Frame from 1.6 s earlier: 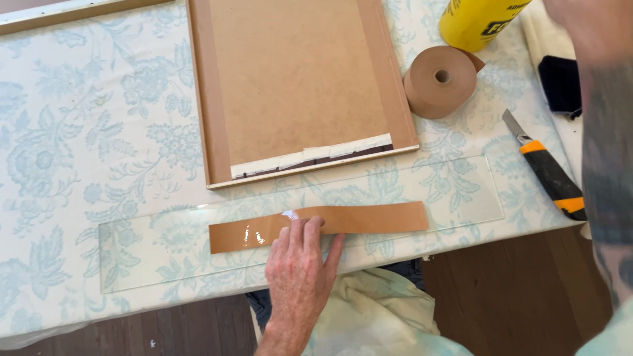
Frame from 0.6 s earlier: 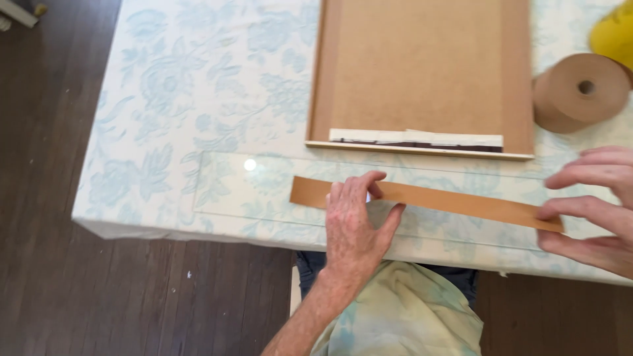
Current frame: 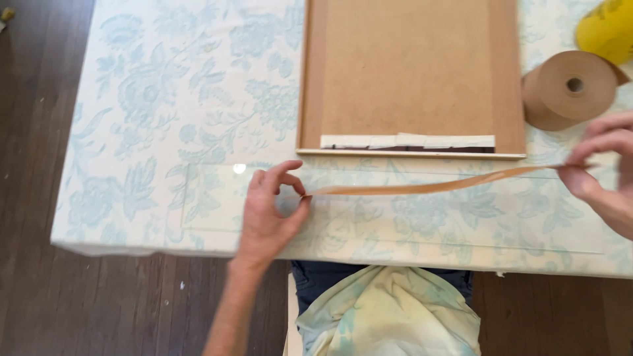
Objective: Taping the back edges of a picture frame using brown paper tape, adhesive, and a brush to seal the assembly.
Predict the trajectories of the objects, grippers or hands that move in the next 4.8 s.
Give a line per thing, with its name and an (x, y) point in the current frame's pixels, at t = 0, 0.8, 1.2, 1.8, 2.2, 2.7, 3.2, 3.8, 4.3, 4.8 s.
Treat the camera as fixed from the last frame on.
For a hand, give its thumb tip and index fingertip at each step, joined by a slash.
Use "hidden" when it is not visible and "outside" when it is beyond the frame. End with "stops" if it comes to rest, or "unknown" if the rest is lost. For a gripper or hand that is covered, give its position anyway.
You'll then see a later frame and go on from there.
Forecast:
strip of brown paper tape: (433, 187) (407, 142) stops
left hand: (307, 201)/(298, 164) (314, 141)/(307, 109) (316, 142)/(309, 111) (318, 142)/(310, 112) (316, 142)/(311, 112) (315, 142)/(310, 112) (315, 142)/(310, 113) (313, 142)/(309, 112) (311, 142)/(309, 111) (307, 143)/(311, 111)
right hand: (562, 168)/(573, 161) (515, 141)/(522, 147) (516, 144)/(519, 147) (516, 147)/(523, 149) (516, 150)/(522, 148) (516, 154)/(524, 147) (535, 150)/(544, 135) (531, 151)/(539, 143) (522, 155)/(533, 147) unknown

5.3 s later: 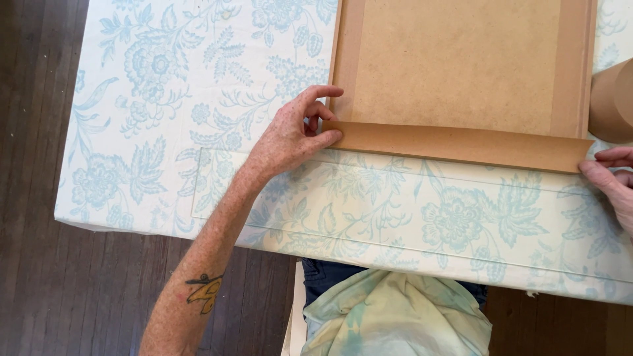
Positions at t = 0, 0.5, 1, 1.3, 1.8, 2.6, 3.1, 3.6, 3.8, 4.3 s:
left hand: (336, 133)/(341, 96) (325, 130)/(331, 101) (325, 133)/(330, 97) (325, 132)/(330, 97) (329, 130)/(333, 87) (325, 131)/(329, 93) (324, 136)/(329, 97) (315, 138)/(321, 131) (310, 150)/(322, 133) (358, 164)/(369, 144)
right hand: (584, 161)/(598, 155) (583, 160)/(597, 155) (585, 162)/(598, 154) (584, 163)/(603, 154) (586, 162)/(601, 153) (583, 161)/(599, 155) (583, 163)/(599, 155) (585, 162)/(599, 155) (585, 169)/(597, 159) (402, 190)/(398, 166)

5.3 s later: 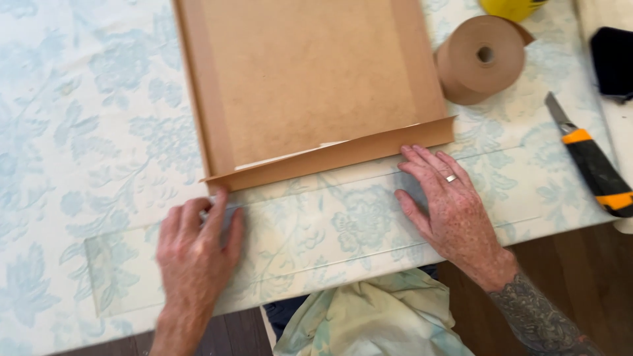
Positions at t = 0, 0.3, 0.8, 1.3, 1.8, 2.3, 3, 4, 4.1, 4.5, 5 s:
left hand: (242, 208)/(226, 189) (232, 204)/(215, 184) (197, 190)/(178, 161) (168, 192)/(168, 171) (196, 115)/(158, 93) (175, 133)/(166, 100) (184, 133)/(161, 111) (226, 230)/(205, 184) (228, 228)/(203, 183) (229, 233)/(213, 188) (264, 207)/(201, 155)
right hand: (398, 193)/(400, 165) (434, 176)/(442, 140) (475, 109)/(524, 41) (480, 91)/(497, 41) (416, 62)/(412, 44) (430, 58)/(419, 36) (433, 67)/(431, 38) (340, 215)/(330, 166) (372, 207)/(369, 157) (464, 174)/(485, 122) (427, 173)/(448, 113)

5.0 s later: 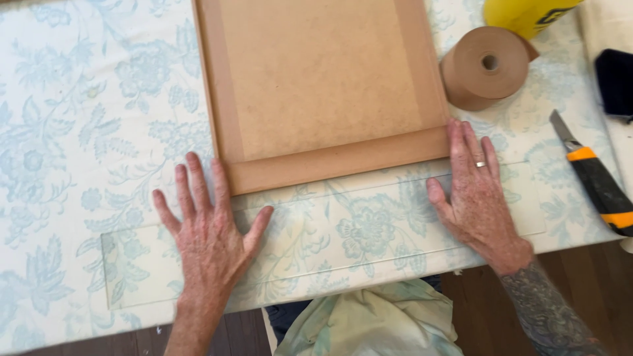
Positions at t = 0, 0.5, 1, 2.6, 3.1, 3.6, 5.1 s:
black and orange utility knife: (595, 177) (595, 177) (595, 177) (595, 177) (582, 173) (483, 164) (214, 234)
left hand: (272, 209)/(214, 157) (265, 207)/(208, 162) (258, 206)/(208, 164) (379, 283)/(420, 238) (209, 268)/(200, 233) (194, 204)/(189, 185) (203, 189)/(194, 168)
right hand: (431, 182)/(452, 125) (411, 185)/(451, 125) (412, 186)/(446, 125) (538, 308)/(509, 173) (577, 199)/(596, 173) (471, 233)/(478, 193) (208, 225)/(196, 207)

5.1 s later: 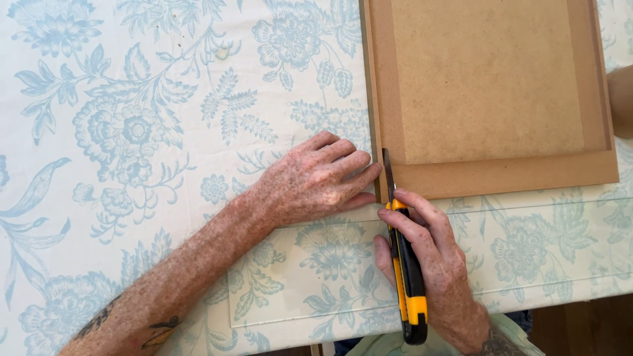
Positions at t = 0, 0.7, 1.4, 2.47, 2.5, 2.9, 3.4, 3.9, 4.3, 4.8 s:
black and orange utility knife: (404, 247) (399, 243) (400, 254) (476, 309) (499, 312) outside outside outside outside outside
left hand: (381, 191)/(376, 164) (382, 190)/(372, 166) (385, 195)/(373, 163) (365, 186)/(373, 165) (364, 183)/(375, 164) (630, 164)/(624, 167) (601, 153)/(614, 135) (621, 139)/outside (598, 161)/outside (597, 159)/(626, 131)
right hand: (381, 233)/(383, 212) (379, 232)/(379, 210) (377, 247)/(380, 222) (439, 317)/(455, 290) (457, 318)/(475, 294) outside outside outside outside outside

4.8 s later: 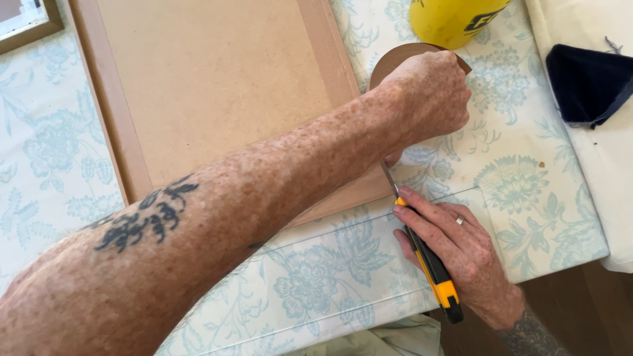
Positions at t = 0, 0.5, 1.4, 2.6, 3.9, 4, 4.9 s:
black and orange utility knife: (419, 242) (415, 240) (416, 255) outside (490, 201) (490, 201) hidden
left hand: (391, 156)/(417, 117) (390, 157)/(435, 106) (384, 162)/(431, 103) (402, 153)/(405, 111) (144, 266)/(137, 281) (140, 264)/(133, 284) (125, 268)/(133, 284)
right hand: (398, 226)/(397, 207) (395, 227)/(395, 206) (399, 246)/(402, 225) outside (368, 199)/(370, 191) (351, 207)/(352, 195) (169, 263)/(155, 262)

